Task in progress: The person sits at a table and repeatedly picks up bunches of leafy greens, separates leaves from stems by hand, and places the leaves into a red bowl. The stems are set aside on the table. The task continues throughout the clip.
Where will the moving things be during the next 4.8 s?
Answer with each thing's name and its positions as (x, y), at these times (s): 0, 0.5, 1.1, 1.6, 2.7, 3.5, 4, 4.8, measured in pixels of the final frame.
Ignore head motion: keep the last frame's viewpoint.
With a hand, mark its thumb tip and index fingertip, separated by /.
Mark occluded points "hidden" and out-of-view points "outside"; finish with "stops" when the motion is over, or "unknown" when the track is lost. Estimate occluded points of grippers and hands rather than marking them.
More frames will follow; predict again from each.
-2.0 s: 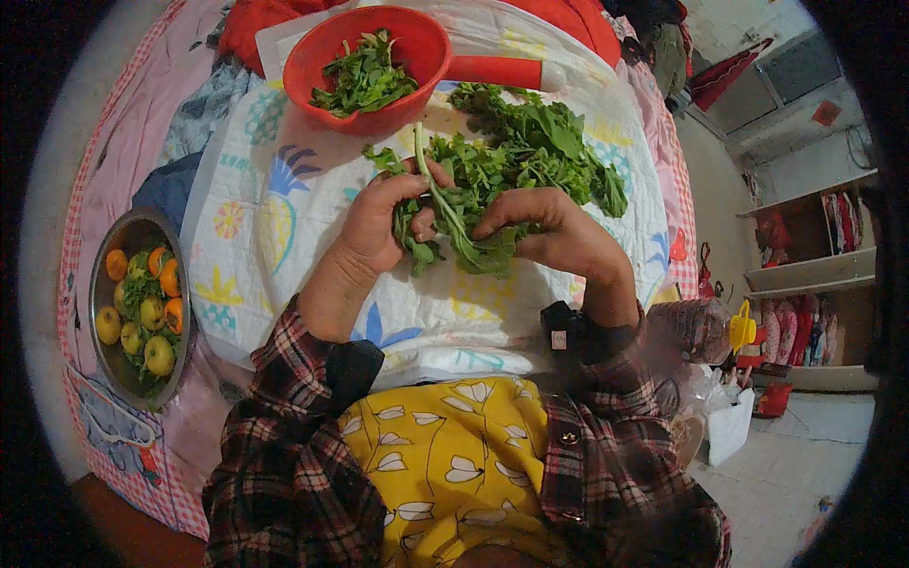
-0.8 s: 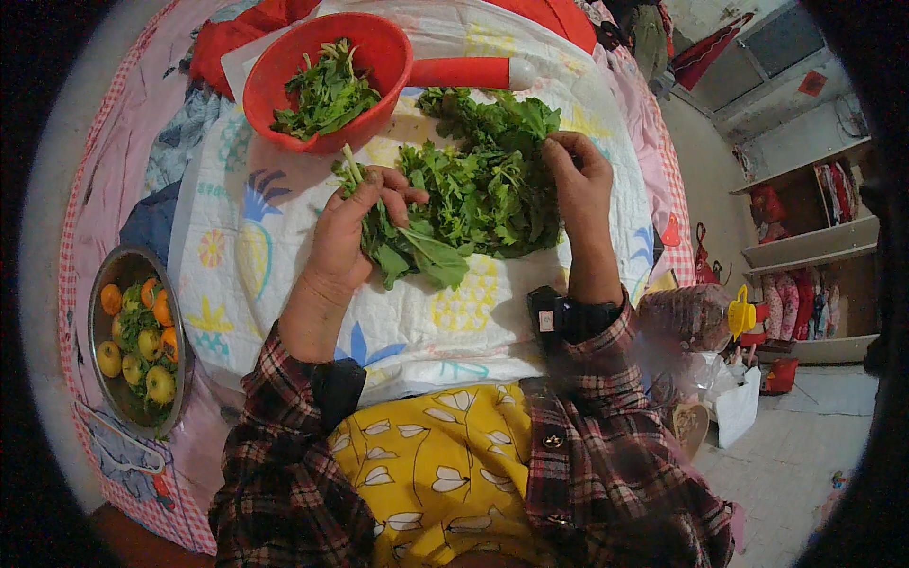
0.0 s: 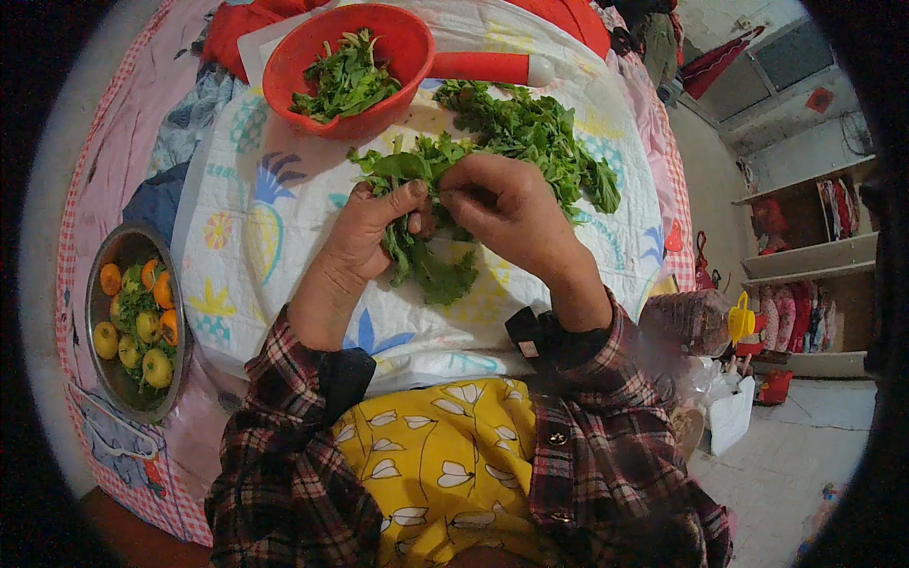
bunch of leafy greens: (412, 241) (408, 230) (394, 222) (401, 236) (398, 234) (388, 248) (393, 239) (401, 234)
broad green leaf: (409, 170) (385, 169) hidden hidden hidden hidden hidden hidden
pale-stemmed leafy sprig: hidden hidden hidden hidden hidden hidden (529, 136) (439, 156)
left hand: (416, 187)/(422, 179) (398, 186)/(414, 175) (371, 161)/(377, 153) (396, 174)/(414, 165) (394, 171)/(406, 176) (388, 182)/(402, 186) (395, 174)/(405, 178) (410, 183)/(417, 170)
right hand: (454, 197)/(451, 192) (503, 135)/(504, 115) (509, 139)/(507, 115) (461, 132)/(458, 107) (548, 137)/(543, 108) (505, 175)/(504, 157) (552, 132)/(540, 130) (459, 153)/(469, 151)

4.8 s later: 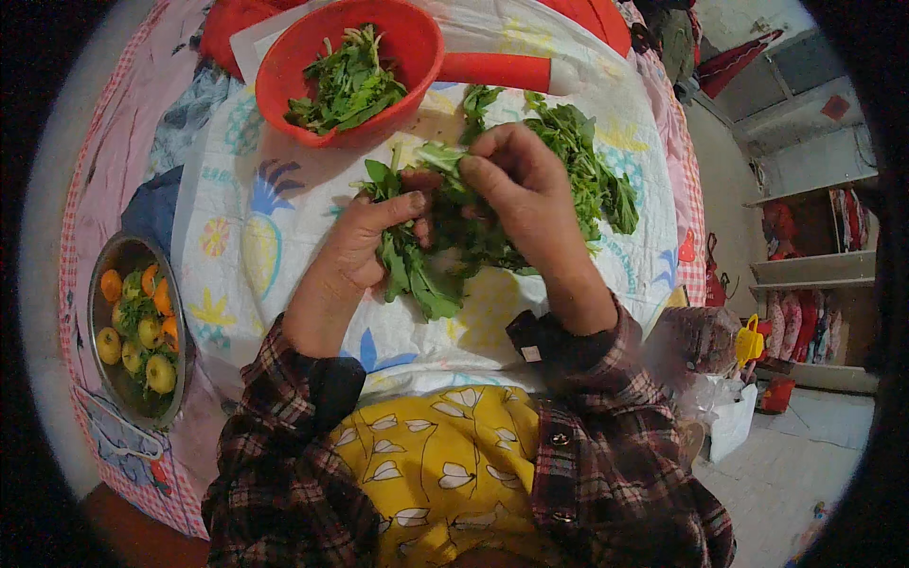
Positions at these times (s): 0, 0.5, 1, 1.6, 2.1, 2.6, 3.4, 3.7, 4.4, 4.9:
pale-stemmed leafy sprig: (447, 168) (421, 192) (424, 232) hidden hidden hidden hidden hidden hidden hidden
green leafy sprig: hidden hidden hidden (477, 165) (510, 148) (476, 149) (428, 208) (415, 222) hidden hidden
left hand: (416, 195)/(424, 179) (402, 186)/(414, 181) (382, 181)/(412, 187) (400, 182)/(404, 192) (397, 179)/(395, 198) (411, 194)/(422, 184) (392, 185)/(410, 180) (391, 177)/(410, 176) (391, 184)/(401, 186) (390, 181)/(395, 190)
right hand: (470, 165)/(480, 163) (435, 208)/(433, 192) (500, 210)/(493, 193) (492, 176)/(491, 155) (531, 150)/(519, 141) (493, 159)/(491, 142) (454, 244)/(454, 225) (482, 224)/(478, 205) (480, 223)/(483, 204) (499, 201)/(502, 197)

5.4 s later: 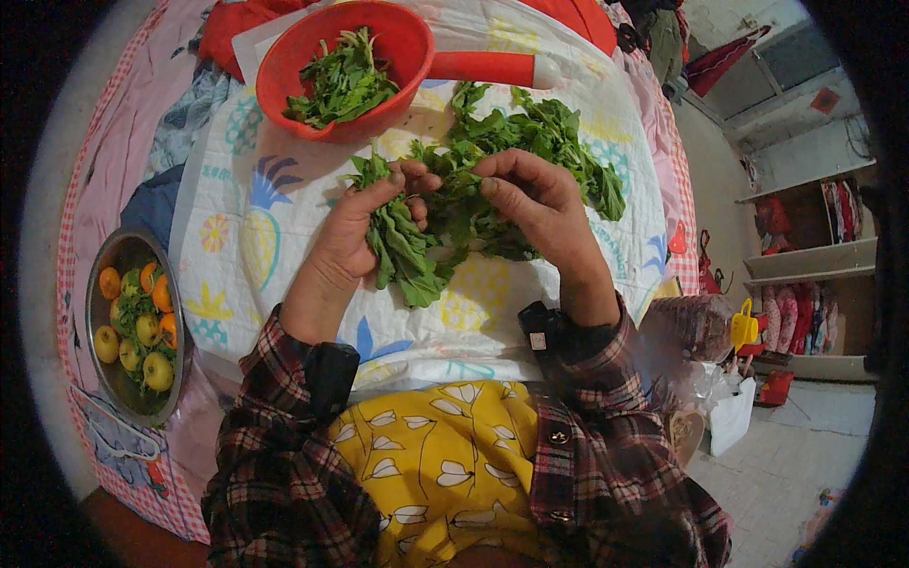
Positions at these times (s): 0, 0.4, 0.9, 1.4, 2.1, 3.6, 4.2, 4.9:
thin-stemmed leafy sprig: (460, 190) (448, 206) (457, 205) (457, 209) (458, 228) (432, 212) (427, 202) hidden
left hand: (396, 175)/(415, 168) (407, 189)/(426, 167) (419, 197)/(436, 170) (408, 199)/(418, 180) (416, 195)/(419, 181) (409, 201)/(418, 182) (394, 182)/(408, 176) (392, 178)/(403, 175)
right hand: (485, 189)/(478, 180) (468, 203)/(463, 191) (478, 201)/(472, 188) (486, 195)/(481, 182) (451, 216)/(446, 194) (437, 215)/(443, 208) (464, 197)/(463, 182) (493, 180)/(493, 164)

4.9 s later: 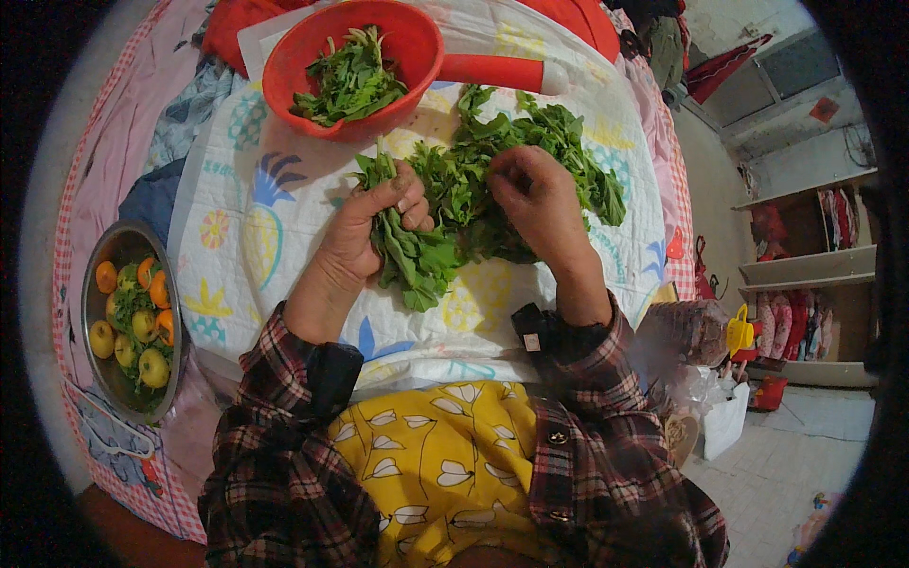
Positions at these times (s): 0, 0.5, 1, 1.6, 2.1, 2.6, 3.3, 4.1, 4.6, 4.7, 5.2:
right hand: (497, 183)/(497, 167) (495, 177)/(502, 170) (515, 183)/(521, 167) (539, 177)/(545, 170) (538, 167)/(541, 158) (541, 162)/(543, 149) (509, 190)/(510, 177) (536, 174)/(543, 169) (537, 158)/(546, 156) stops

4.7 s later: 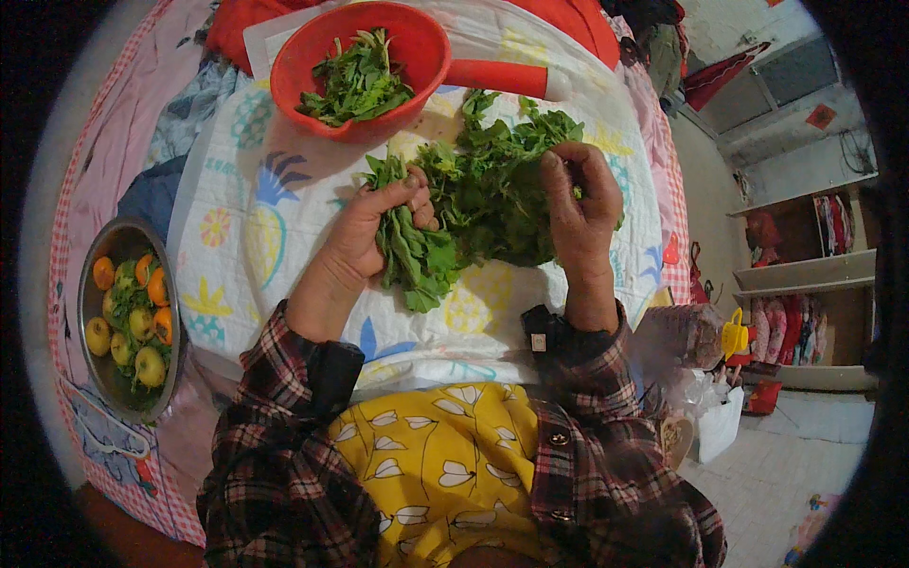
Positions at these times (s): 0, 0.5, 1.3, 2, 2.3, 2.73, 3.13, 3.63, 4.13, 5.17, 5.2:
bunch of leafy greens: (411, 243) (410, 244) (408, 244) (413, 255) (408, 252) (408, 247) (410, 247) (409, 245) (406, 238) (393, 235) (393, 235)
large-leafed green sprig: (528, 190) (516, 192) (486, 181) (468, 201) (463, 203) (455, 208) (448, 210) (445, 209) (438, 202) (410, 231) (410, 231)
left hand: (409, 179)/(421, 175) (408, 179)/(420, 175) (413, 186)/(430, 175) (434, 216)/(454, 191) (424, 207)/(441, 184) (411, 200)/(433, 177) (417, 197)/(433, 180) (404, 187)/(417, 180) (391, 174)/(407, 172) (352, 160)/(366, 176) (352, 163)/(368, 177)
right hand: (543, 163)/(552, 160) (539, 164)/(545, 162) (515, 188)/(519, 170) (499, 204)/(492, 187) (498, 203)/(490, 186) (489, 213)/(478, 198) (474, 222)/(467, 202) (488, 235)/(465, 208) (497, 229)/(479, 196) (516, 204)/(504, 185) (520, 197)/(510, 178)

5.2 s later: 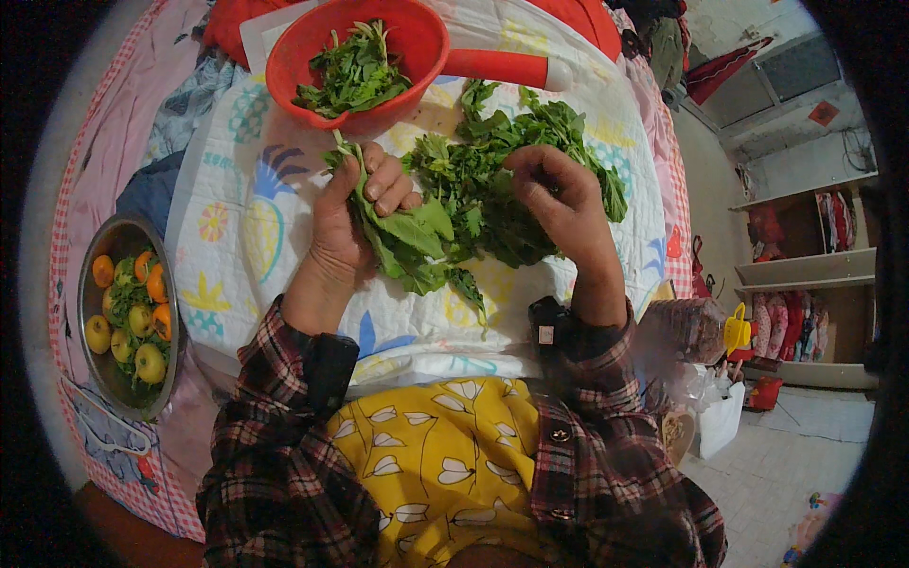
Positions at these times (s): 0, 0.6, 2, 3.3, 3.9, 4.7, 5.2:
bunch of leafy greens: (392, 227) (402, 237) (403, 246) (398, 244) (405, 248) (411, 253) (399, 236)
large-leafed green sprig: (409, 223) (420, 242) hidden hidden hidden hidden hidden
curved-stemmed leafy sprig: (503, 185) (520, 218) (445, 222) hidden hidden hidden hidden
green leafy sprig: hidden hidden hidden (457, 214) (488, 164) (432, 190) hidden
left hand: (350, 155)/(366, 169) (387, 173)/(405, 171) (414, 203)/(429, 182) (391, 183)/(393, 189) (390, 187)/(412, 180) (420, 210)/(436, 192) (365, 181)/(377, 184)
right hand: (521, 188)/(511, 170) (530, 192)/(527, 177) (448, 179)/(438, 165) (463, 228)/(467, 208) (507, 164)/(506, 146) (442, 185)/(448, 186) (459, 185)/(458, 160)

